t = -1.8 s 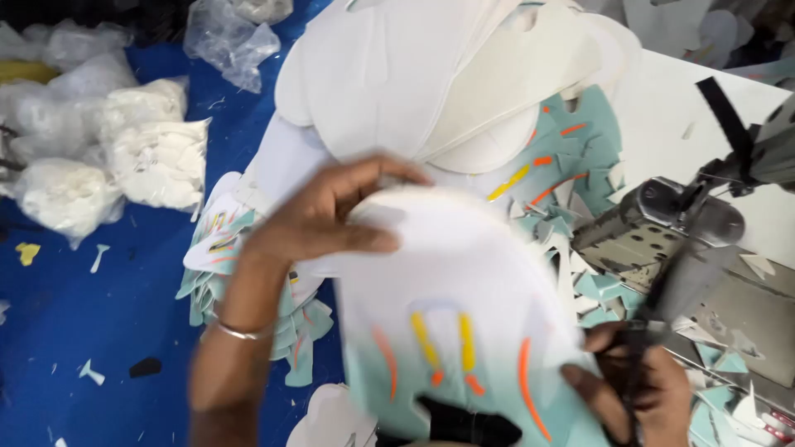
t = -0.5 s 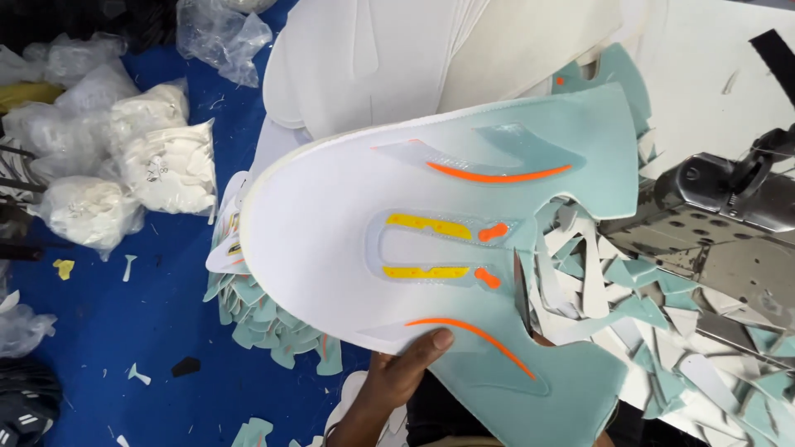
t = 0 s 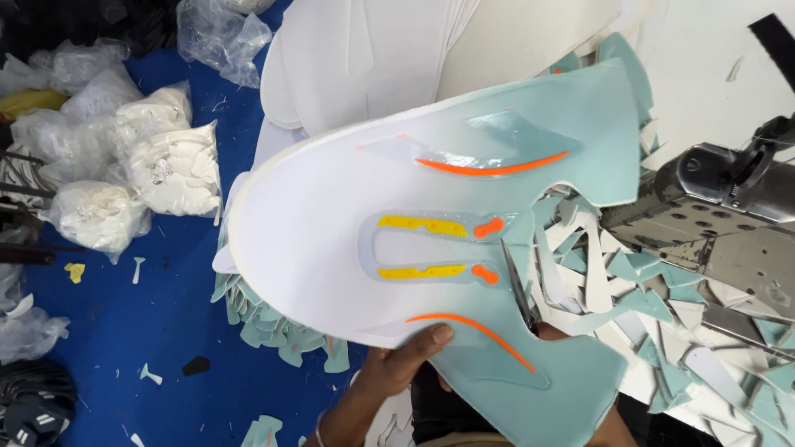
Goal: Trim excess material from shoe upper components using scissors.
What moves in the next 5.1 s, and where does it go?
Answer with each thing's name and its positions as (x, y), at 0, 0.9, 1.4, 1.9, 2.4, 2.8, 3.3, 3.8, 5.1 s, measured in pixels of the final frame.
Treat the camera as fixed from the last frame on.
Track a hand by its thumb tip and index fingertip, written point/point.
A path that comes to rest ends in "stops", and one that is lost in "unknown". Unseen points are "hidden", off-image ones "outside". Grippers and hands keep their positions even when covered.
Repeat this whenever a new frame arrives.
black-handled scissors: hidden (524, 331) (551, 359) (544, 361) (541, 356) (531, 360) (533, 367) (537, 360) (526, 326)
white and teal shoe upper: (397, 245) (408, 251) (521, 243) (522, 240) (523, 241) (532, 249) (540, 253) (530, 259) (510, 256)
left hand: (441, 336)/(444, 308) (424, 345)/(426, 326) (441, 295)/(416, 231) (457, 285)/(441, 224) (453, 290)/(438, 229) (456, 296)/(441, 228) (452, 299)/(437, 233) (450, 312)/(433, 246) (429, 315)/(431, 286)

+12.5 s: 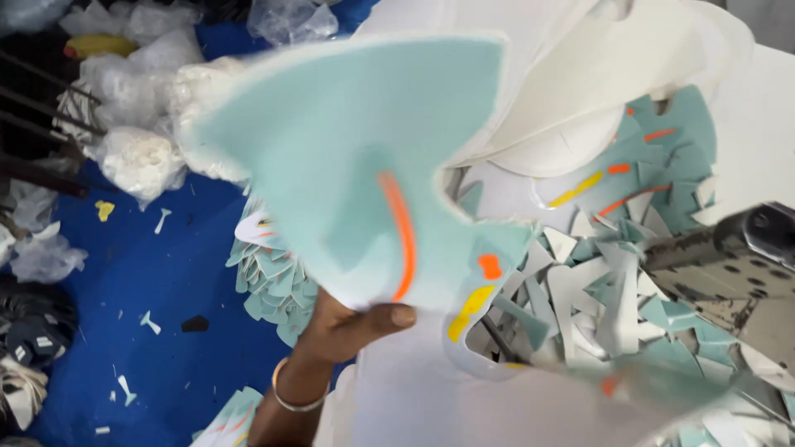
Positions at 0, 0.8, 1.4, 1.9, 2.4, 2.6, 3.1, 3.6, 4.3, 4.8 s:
black-handled scissors: hidden (602, 365) (581, 353) (551, 322) (590, 300) (606, 319) (605, 313) (646, 319) hidden hidden
white and teal shoe upper: (429, 317) (487, 341) (480, 337) (474, 323) (436, 339) (155, 242) hidden hidden hidden hidden
white and teal shoe upper: (497, 19) (497, 19) (497, 19) (497, 19) (497, 19) (497, 19) (497, 19) (443, 252) (422, 204) (442, 231)
left hand: (403, 311)/(406, 267) (494, 322)/(490, 240) (485, 323)/(480, 251) (476, 312)/(465, 250) (386, 325)/(372, 278) (138, 245)/(76, 230) (342, 128)/(366, 80) (374, 173)/(369, 150) (438, 314)/(440, 285) (470, 345)/(470, 330)

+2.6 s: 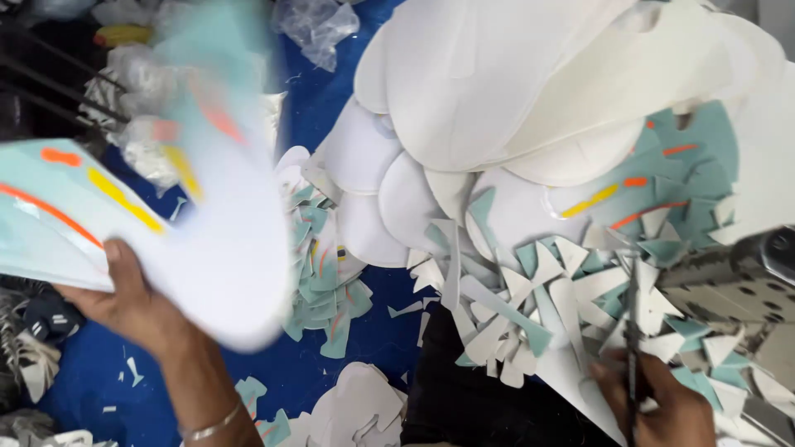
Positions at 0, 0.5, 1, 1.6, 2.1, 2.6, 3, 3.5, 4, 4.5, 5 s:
black-handled scissors: (632, 341) (631, 334) (679, 348) hidden hidden (557, 357) (549, 347) (555, 361) (544, 355) (534, 346) (556, 386)
white and teal shoe upper: (466, 72) (466, 72) (476, 256) (448, 212) (458, 241) (465, 241) (458, 249) (494, 235) (505, 244) (529, 235) (564, 244)
left hand: (171, 239)/(115, 221) (371, 132)/(398, 86) (401, 181)/(398, 157) (456, 324)/(460, 294) (487, 358)/(489, 342) (489, 358)/(492, 342) (472, 367)/(479, 347) (457, 337)/(463, 305) (442, 325)/(447, 299) (451, 303)/(462, 278) (458, 312)/(456, 263)
right hand: (597, 371)/(617, 356) (610, 376)/(630, 377) (611, 391)/(637, 331) unknown

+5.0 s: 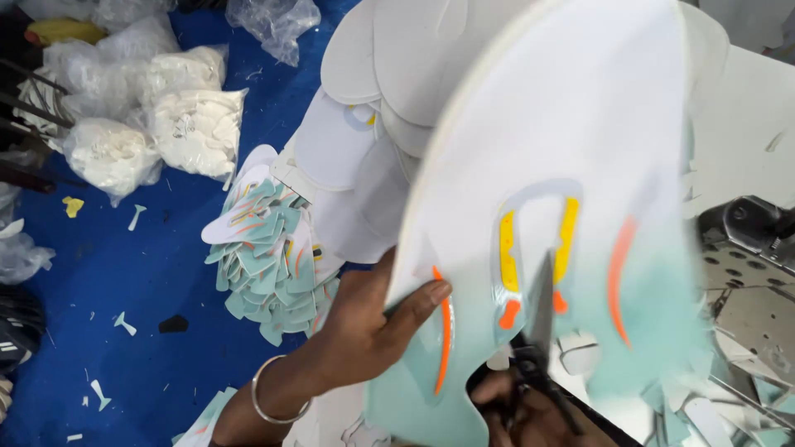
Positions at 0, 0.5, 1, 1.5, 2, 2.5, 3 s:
black-handled scissors: (534, 358) (536, 327) (522, 335) (525, 335) (525, 321) (542, 329) (528, 316)
white and teal shoe upper: (539, 217) (542, 215) (529, 226) (532, 227) (524, 217) (546, 240) (528, 236)
left hand: (439, 291)/(435, 242) (442, 287)/(439, 248) (432, 293)/(431, 255) (437, 291)/(437, 243) (437, 287)/(433, 240) (454, 313)/(453, 271) (439, 306)/(441, 270)
right hand: (498, 423)/(497, 359) (556, 409)/(516, 352) (519, 407)/(509, 337) (497, 388)/(507, 319) (495, 367)/(489, 347) (519, 390)/(527, 331) (504, 367)/(493, 334)

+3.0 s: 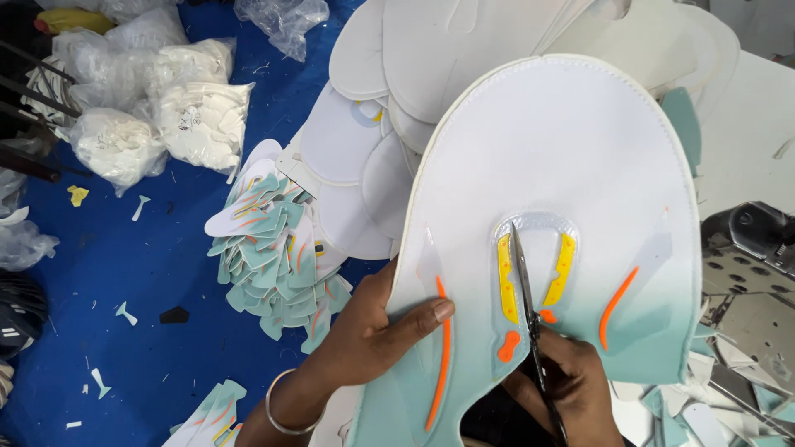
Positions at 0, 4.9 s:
white and teal shoe upper: (537, 243) (504, 284)
left hand: (448, 309)/(449, 273) (448, 314)/(446, 292)

